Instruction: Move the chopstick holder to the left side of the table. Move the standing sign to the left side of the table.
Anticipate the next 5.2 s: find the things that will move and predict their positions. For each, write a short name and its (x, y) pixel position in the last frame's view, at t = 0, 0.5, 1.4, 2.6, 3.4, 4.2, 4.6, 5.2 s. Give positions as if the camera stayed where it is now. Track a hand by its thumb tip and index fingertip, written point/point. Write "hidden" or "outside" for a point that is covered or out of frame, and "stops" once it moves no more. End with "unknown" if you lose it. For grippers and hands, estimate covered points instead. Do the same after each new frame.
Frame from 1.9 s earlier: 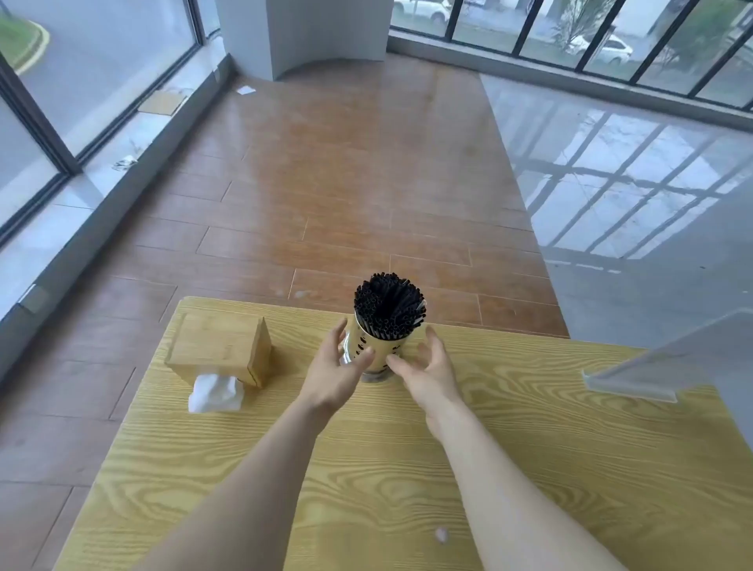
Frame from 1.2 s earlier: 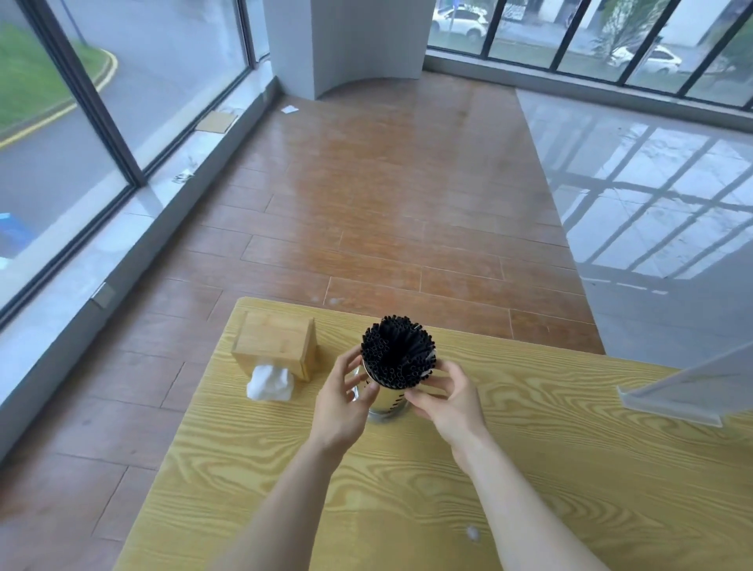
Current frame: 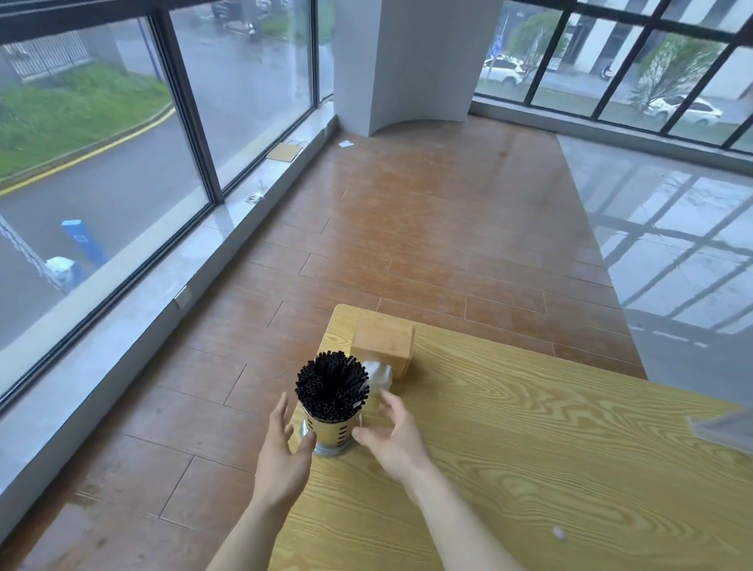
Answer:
white acrylic standing sign: (726, 429) (726, 429) (726, 429) outside (379, 466) (304, 471) (297, 465) (267, 475)
left hand: (312, 434)/(288, 393) (491, 483)/(463, 430) outside outside outside/(311, 500) outside/(183, 543) outside/(185, 567) outside/(396, 533)
right hand: (351, 434)/(378, 389) (497, 460)/(524, 421) outside outside (480, 477)/(478, 462) (392, 515)/(388, 491) (406, 518)/(407, 480) (495, 550)/(511, 480)

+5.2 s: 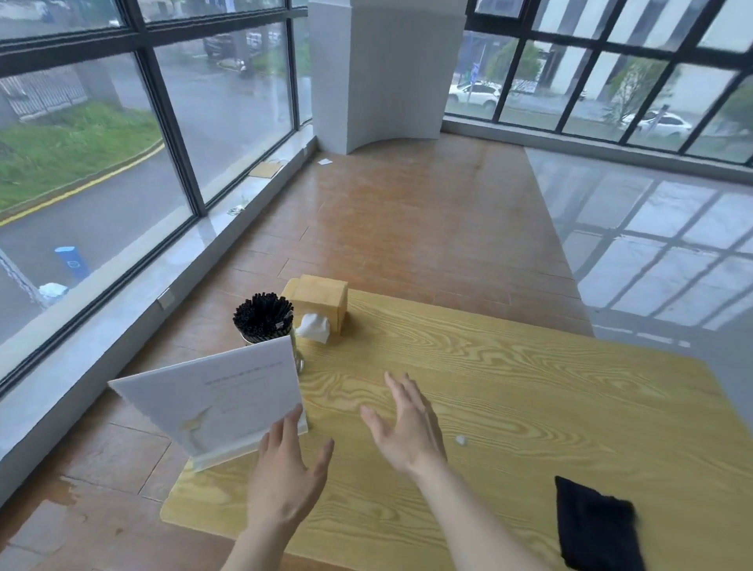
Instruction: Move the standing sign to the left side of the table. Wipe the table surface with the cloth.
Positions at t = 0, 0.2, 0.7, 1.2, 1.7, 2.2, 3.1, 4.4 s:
folded black cloth: (598, 526) (598, 526) (598, 526) (598, 526) (607, 530) (537, 488) (456, 440) (447, 443)
left hand: (328, 437)/(298, 404) (390, 440)/(360, 397) (523, 471)/(490, 419) (599, 519)/(574, 469) (520, 494)/(507, 456) (415, 462)/(377, 421) (364, 443)/(337, 413) (333, 446)/(332, 418)
right hand: (364, 402)/(390, 367) (416, 415)/(442, 380) (542, 456)/(562, 428) (597, 511)/(609, 482) (558, 515)/(591, 488) (509, 470)/(518, 448) (429, 429)/(442, 405) (423, 432)/(431, 406)

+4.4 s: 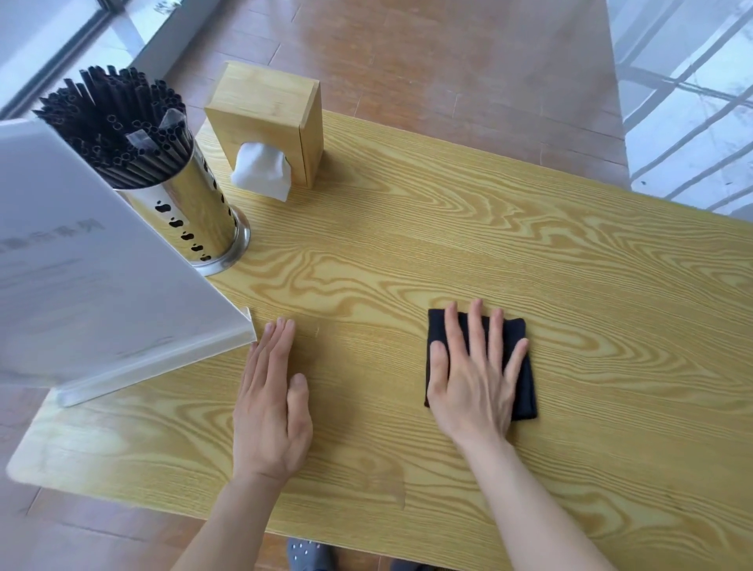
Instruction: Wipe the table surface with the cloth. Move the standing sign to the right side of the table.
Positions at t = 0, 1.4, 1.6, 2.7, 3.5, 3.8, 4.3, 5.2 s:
folded black cloth: (479, 364) (381, 440) (423, 454) (415, 446) (678, 502) (680, 516) (685, 489) (685, 489)
left hand: (291, 372)/(292, 324) (299, 403)/(286, 352) (315, 420)/(290, 366) (366, 434)/(344, 375) (588, 469)/(560, 400) (592, 487)/(562, 413) (618, 500)/(581, 416) (94, 400)/(109, 418)
right hand: (440, 345)/(455, 306) (328, 452)/(335, 396) (374, 456)/(385, 401) (374, 451)/(388, 398) (684, 490)/(696, 447) (684, 505)/(701, 460) (695, 508)/(695, 453) (315, 362)/(340, 314)

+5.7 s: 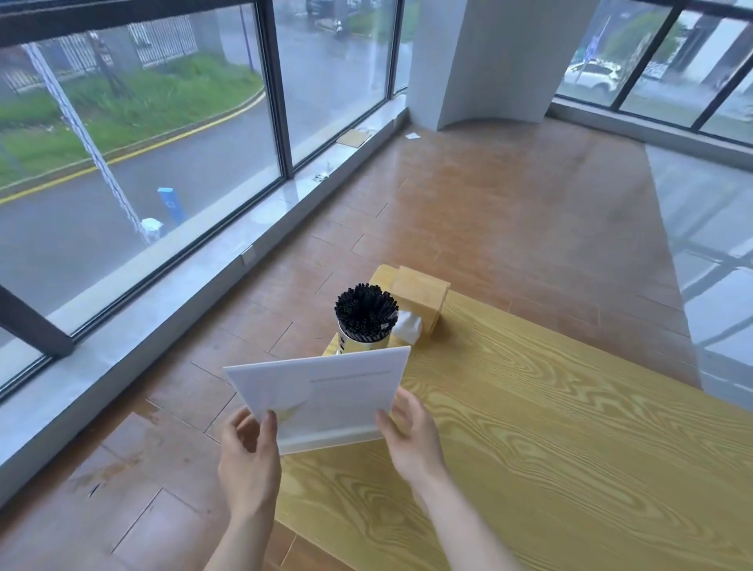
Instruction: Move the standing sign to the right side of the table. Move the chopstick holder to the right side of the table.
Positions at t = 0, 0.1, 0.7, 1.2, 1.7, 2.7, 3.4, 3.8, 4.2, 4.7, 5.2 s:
metal holder with black straws: (365, 323) (365, 323) (365, 323) (365, 323) (365, 323) (365, 323) (365, 323) (365, 323) (362, 340) (402, 360) (510, 329)
white acrylic standing sign: (326, 398) (331, 400) (476, 416) (684, 468) outside outside outside stops
left hand: (269, 414)/(256, 412) (268, 410)/(258, 413) (458, 407)/(446, 416) outside outside outside (493, 430)/(492, 417) (349, 374)/(325, 352) (367, 355)/(341, 308) (418, 375)/(396, 331) (542, 341)/(510, 303)
right hand: (378, 415)/(386, 388) (384, 415)/(395, 389) (579, 458)/(589, 446) outside outside outside (546, 433)/(544, 425) (406, 375)/(415, 359) (368, 352)/(387, 318) (420, 375)/(433, 342) (536, 344)/(549, 317)

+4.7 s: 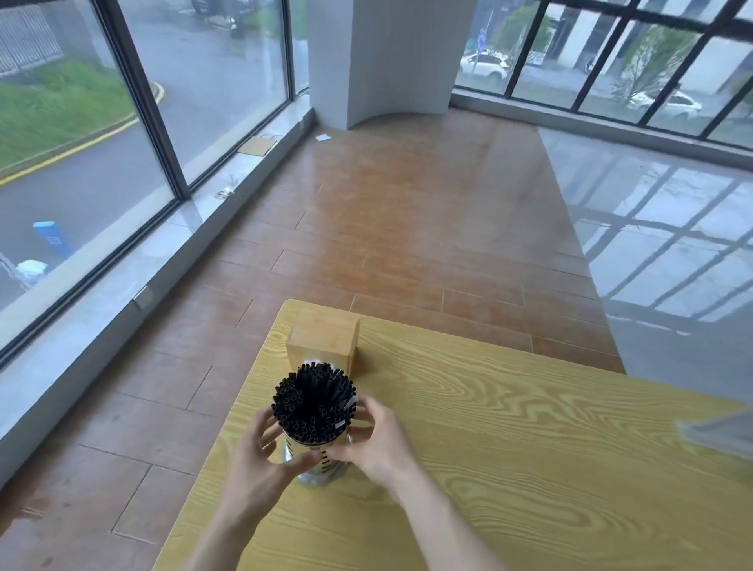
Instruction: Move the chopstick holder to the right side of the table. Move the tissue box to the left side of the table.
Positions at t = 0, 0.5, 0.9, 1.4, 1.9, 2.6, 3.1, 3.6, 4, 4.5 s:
metal holder with black straws: (315, 421) (441, 354) (449, 334) stops
wooden tissue box: (324, 341) (324, 341) (324, 341) (324, 341) (324, 341) (324, 341) (327, 345) (327, 329) (324, 328) (328, 322)
left hand: (324, 458)/(293, 403) (461, 378)/(424, 336) (467, 353)/(433, 313) (459, 351)/(429, 317) (438, 354)/(411, 321) (279, 342)/(278, 327) (294, 354)/(296, 327) (296, 328)/(299, 311) stops
right hand: (327, 457)/(341, 404) (456, 381)/(467, 342) (465, 353)/(476, 323) (465, 347)/(478, 322) (470, 359)/(482, 343) (361, 372)/(370, 360) (340, 367)/(354, 344) (342, 343)/(357, 328) (352, 336)/(357, 322) (352, 339)/(361, 317)

